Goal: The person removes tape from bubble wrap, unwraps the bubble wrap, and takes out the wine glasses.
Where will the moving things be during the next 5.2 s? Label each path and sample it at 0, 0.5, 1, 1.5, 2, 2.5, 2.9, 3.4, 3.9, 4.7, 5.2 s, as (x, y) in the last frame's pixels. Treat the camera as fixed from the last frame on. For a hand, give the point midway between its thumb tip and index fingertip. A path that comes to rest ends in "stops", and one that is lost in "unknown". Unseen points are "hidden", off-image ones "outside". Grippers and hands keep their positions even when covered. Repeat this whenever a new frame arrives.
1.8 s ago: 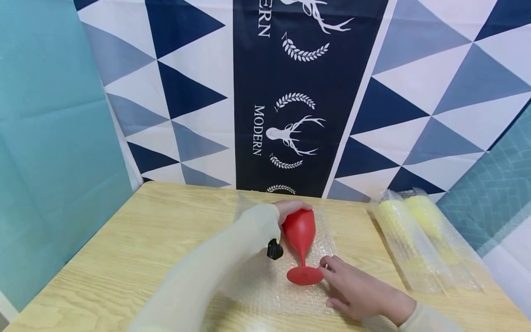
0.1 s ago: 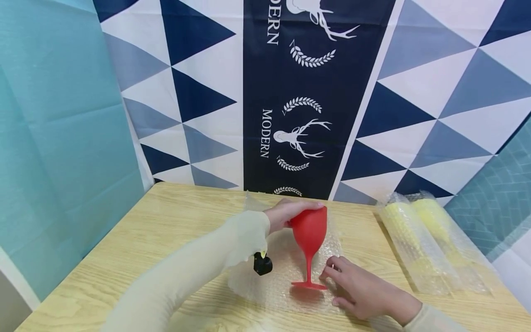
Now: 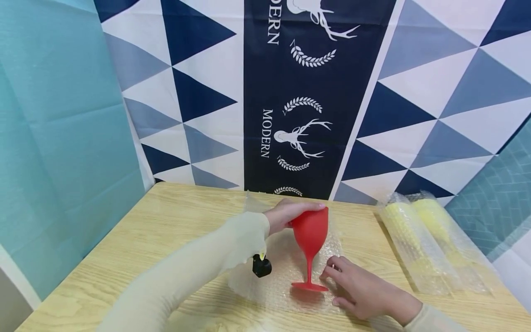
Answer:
red plastic wine glass: (310, 241) (312, 246) (314, 252) (313, 255) (300, 244) (284, 234) (270, 223) (257, 212) (243, 202) (235, 194) (226, 186)
left hand: (326, 211) (328, 218) (327, 222) (328, 229) (315, 226) (300, 222) (284, 212) (270, 202) (255, 192) (245, 179) (234, 172)

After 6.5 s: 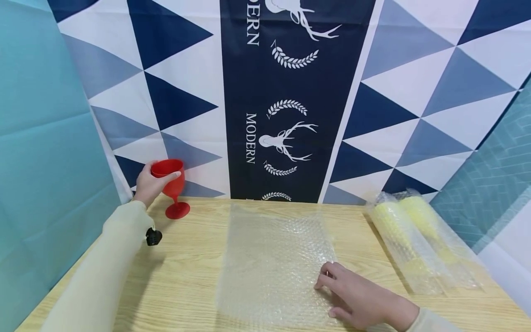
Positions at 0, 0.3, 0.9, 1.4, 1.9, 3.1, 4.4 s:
left hand: (175, 167) (172, 166) (166, 164) (192, 165) (273, 201) (266, 286) (241, 291)

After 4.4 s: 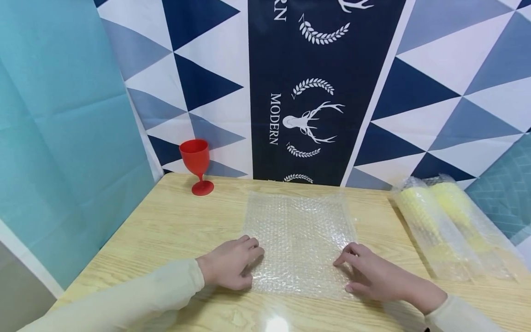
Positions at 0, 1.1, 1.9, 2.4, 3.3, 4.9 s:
right hand: (348, 277) (362, 281) (407, 257) (429, 231) unknown

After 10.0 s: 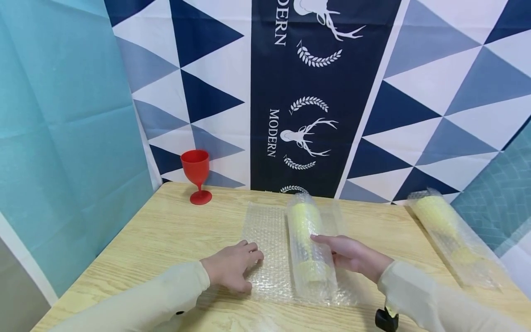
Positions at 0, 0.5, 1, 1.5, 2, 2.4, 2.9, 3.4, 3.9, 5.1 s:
bubble-wrapped yellow wine glass: (309, 246) (310, 247) (307, 248) (305, 248) (305, 247) (301, 247) stops
left hand: (264, 274) (268, 273) (295, 259) (311, 249) (311, 249) (307, 248) (304, 247) (303, 250) (304, 249) (301, 244)
right hand: (321, 241) (319, 244) (316, 246) (317, 245) (316, 246) (317, 244) (323, 245) (319, 223) (297, 212) (297, 208)

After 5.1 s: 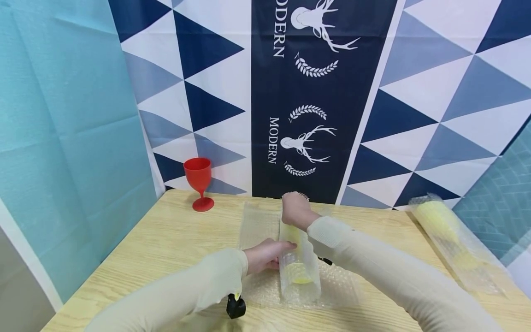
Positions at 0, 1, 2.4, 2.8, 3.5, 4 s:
right hand: (297, 213) (302, 211) (312, 207) (314, 205) (318, 203) (325, 211)

